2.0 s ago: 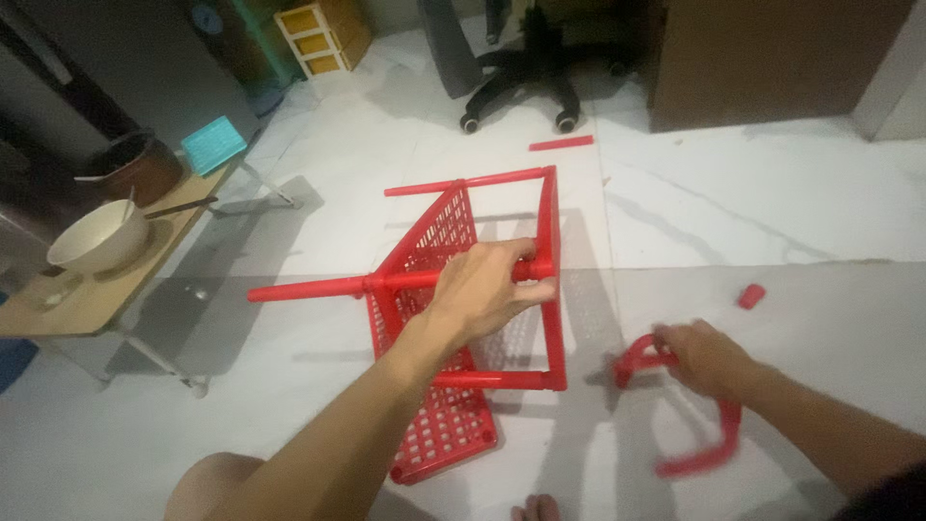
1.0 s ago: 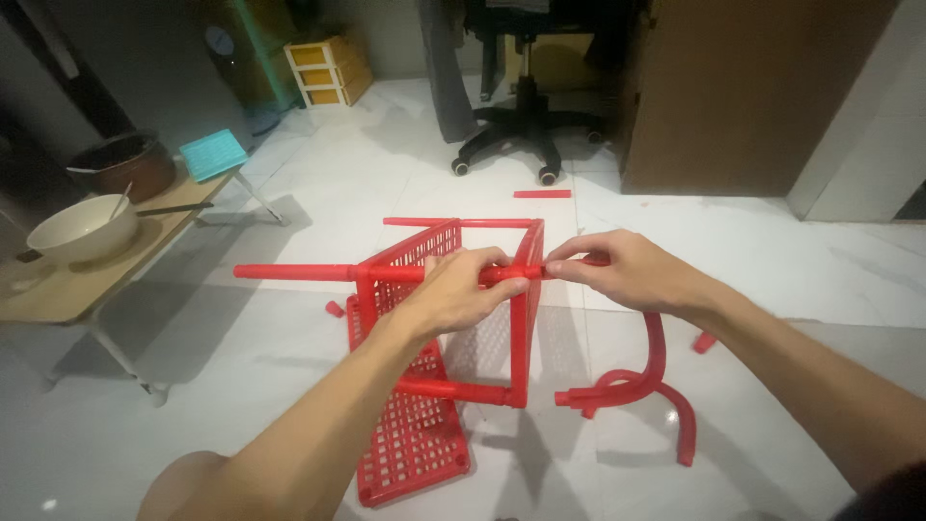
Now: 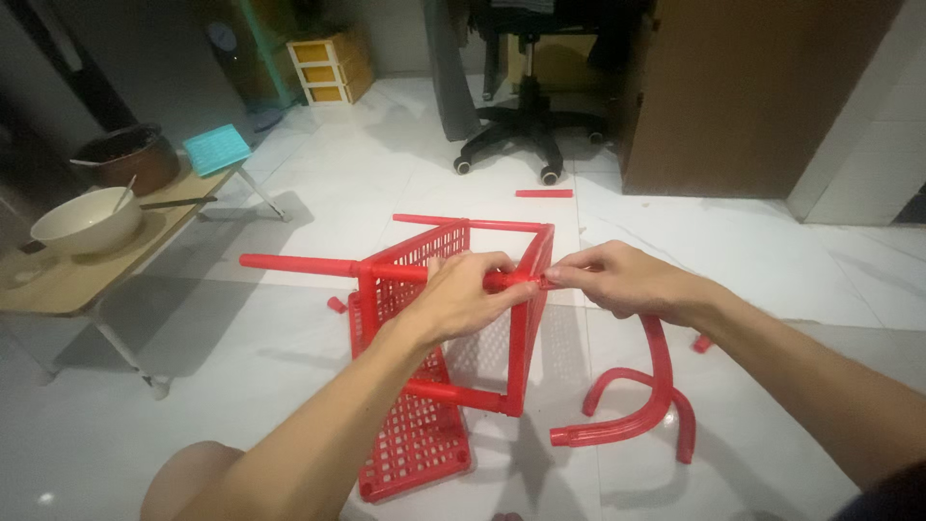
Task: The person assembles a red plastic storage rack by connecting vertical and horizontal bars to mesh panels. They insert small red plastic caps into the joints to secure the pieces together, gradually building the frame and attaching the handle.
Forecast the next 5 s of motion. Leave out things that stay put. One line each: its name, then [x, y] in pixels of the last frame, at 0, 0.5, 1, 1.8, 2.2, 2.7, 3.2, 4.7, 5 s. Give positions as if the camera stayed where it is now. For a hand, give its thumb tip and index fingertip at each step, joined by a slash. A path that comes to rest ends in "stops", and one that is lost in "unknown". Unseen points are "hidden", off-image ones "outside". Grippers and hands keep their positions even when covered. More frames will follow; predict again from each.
red plastic rack frame with mesh shelves: [440, 301] [444, 302] [444, 302] [445, 297] [443, 296] [445, 282] [453, 266] [433, 300] [431, 304]
red U-shaped plastic handle: [658, 350] [648, 341] [641, 342] [634, 341] [635, 333] [634, 316] [641, 298] [606, 342] [599, 343]
left hand: [537, 292]/[519, 292] [537, 290]/[518, 290] [535, 299]/[515, 290] [535, 288]/[512, 275] [527, 294]/[494, 242] [541, 387]/[512, 368] [535, 360]/[516, 349] [525, 260]/[492, 269] [519, 270]/[494, 276]
right hand: [549, 274]/[555, 294] [547, 282]/[548, 281] [547, 281]/[546, 280] [549, 263]/[550, 280] [550, 256]/[550, 265] [560, 233]/[559, 248] [583, 216]/[572, 231] [544, 259]/[535, 275] [537, 265]/[535, 291]

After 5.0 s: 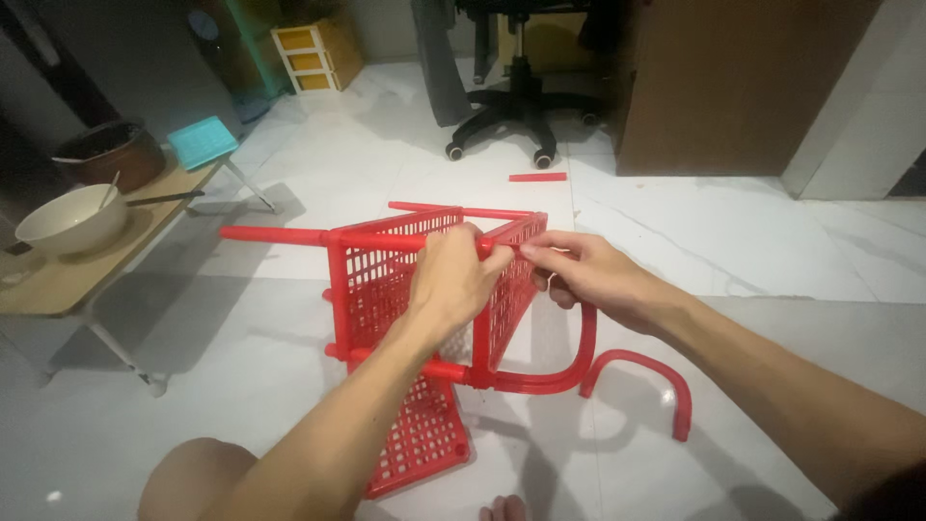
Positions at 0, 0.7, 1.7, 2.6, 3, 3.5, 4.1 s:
red plastic rack frame with mesh shelves: [417, 289] [453, 315] [458, 286] [404, 295] [421, 220] [445, 213] [426, 232]
red U-shaped plastic handle: [587, 323] [652, 387] [660, 366] [597, 286] [576, 285] [565, 278] [553, 269]
red U-shaped plastic handle: [645, 360] [645, 360] [645, 360] [645, 360] [645, 360] [630, 372] [638, 377]
left hand: [505, 252]/[480, 258] [563, 340]/[536, 325] [488, 249]/[467, 247] [459, 97]/[416, 95] [545, 203]/[517, 168] [555, 299]/[543, 272] [540, 324]/[489, 321]
right hand: [523, 245]/[522, 273] [543, 279]/[553, 304] [545, 298]/[555, 293] [537, 324]/[539, 289] [559, 343]/[554, 311] [600, 396]/[591, 376] [596, 419]/[595, 405]

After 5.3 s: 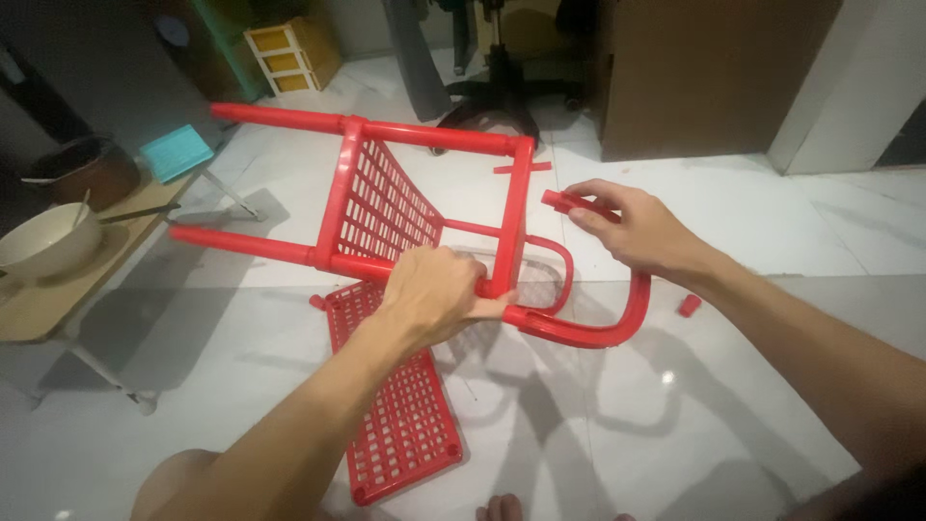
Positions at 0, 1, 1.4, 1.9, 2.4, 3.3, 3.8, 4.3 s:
red plastic rack frame with mesh shelves: [422, 210] [412, 232] [413, 235] [407, 246] stops
red U-shaped plastic handle: [569, 272] [571, 273] [567, 270] [556, 256] [561, 262] [561, 255] [559, 253] [563, 269]
red U-shaped plastic handle: [639, 287] [639, 261] [635, 263] [646, 262] [631, 268] [659, 252] [652, 250] [694, 174]
left hand: [517, 304]/[463, 298] [519, 326]/[478, 309] [517, 307]/[485, 283] [509, 335]/[493, 286] [504, 334]/[491, 295] [507, 341]/[493, 298] [498, 340]/[498, 278] [502, 343]/[491, 302]
right hand: [576, 215]/[571, 201] [556, 176]/[549, 172] [550, 177]/[551, 193] [538, 186]/[536, 220] [536, 190]/[540, 212] [543, 189]/[548, 215] [538, 197]/[547, 204] [556, 199]/[561, 211]

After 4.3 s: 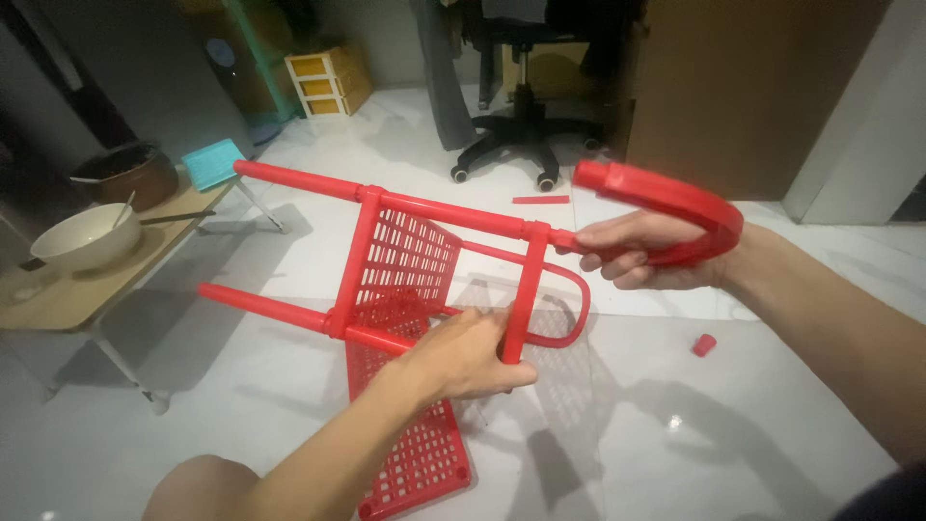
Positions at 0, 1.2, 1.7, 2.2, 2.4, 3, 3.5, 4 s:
red U-shaped plastic handle: [586, 304] [588, 307] [585, 301] [583, 296] [585, 296] [599, 304] [614, 316] [611, 310]
red U-shaped plastic handle: [723, 229] [676, 200] [683, 144] [664, 158] [659, 153] [640, 207] [636, 270] [627, 318]
left hand: [523, 372]/[512, 331] [521, 356]/[513, 303] [519, 333]/[510, 295] [511, 325]/[512, 280] [509, 329]/[514, 283] [500, 326]/[501, 276] [507, 322]/[504, 265] [512, 325]/[513, 265]
right hand: [581, 236]/[585, 248] [624, 252]/[583, 213] [636, 168]/[569, 218] [613, 210]/[659, 177] [612, 203]/[691, 140] [585, 255]/[608, 219] [587, 273]/[626, 283] [584, 244]/[584, 249]

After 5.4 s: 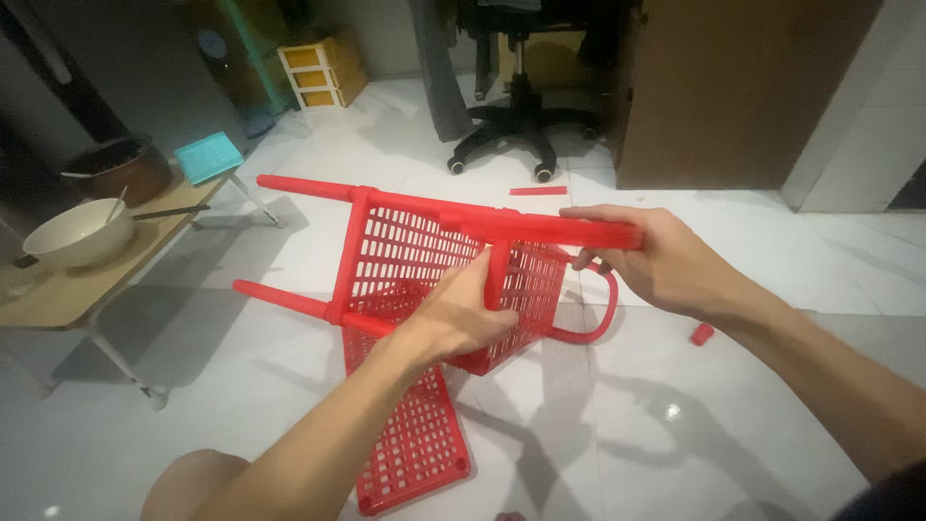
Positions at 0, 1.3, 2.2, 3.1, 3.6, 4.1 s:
red U-shaped plastic handle: [612, 301] [613, 294] [617, 300] [610, 320] [604, 321] [590, 333]
red U-shaped plastic handle: [629, 236] [649, 175] [646, 206] [624, 274] [629, 315] [647, 277]
left hand: [510, 314]/[507, 259] [512, 317]/[511, 262] [505, 314]/[508, 259] [505, 316]/[508, 260] [512, 321]/[511, 267] [533, 315]/[520, 278]
right hand: [600, 252]/[568, 222] [639, 192]/[617, 207] [598, 264]/[605, 218] [591, 255]/[613, 281] [599, 224]/[592, 282] [601, 214]/[587, 231]

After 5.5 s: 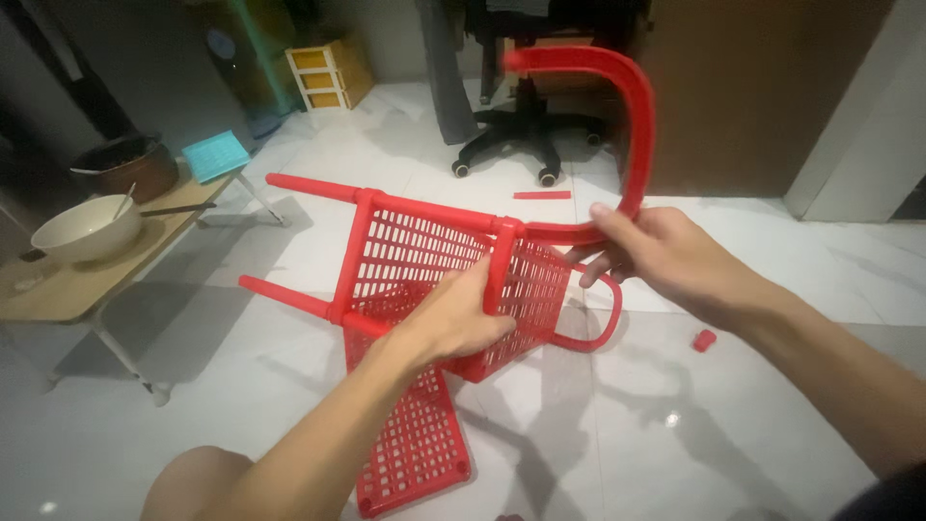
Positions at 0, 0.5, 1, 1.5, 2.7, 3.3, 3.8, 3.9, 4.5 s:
red plastic rack frame with mesh shelves: [437, 278] [437, 278] [440, 278] [440, 276] [443, 277] [442, 270] [444, 258] stops
red U-shaped plastic handle: [641, 137] [643, 204] [636, 263] [639, 299] [629, 264] [613, 241] [602, 227] [602, 230] [646, 140]
left hand: [507, 322]/[509, 269] [509, 326]/[509, 276] [510, 323]/[513, 270] [512, 323]/[512, 266] [514, 322]/[511, 271] [509, 297]/[506, 268] [500, 280]/[503, 252] [498, 278]/[502, 249] [499, 267]/[499, 250]
right hand: [602, 205]/[578, 241] [603, 235]/[617, 224] [592, 247]/[603, 264] [595, 242]/[624, 287] [623, 208]/[587, 229] [631, 255]/[573, 218] [573, 243]/[563, 218] [569, 242]/[563, 226] [571, 214]/[572, 217]

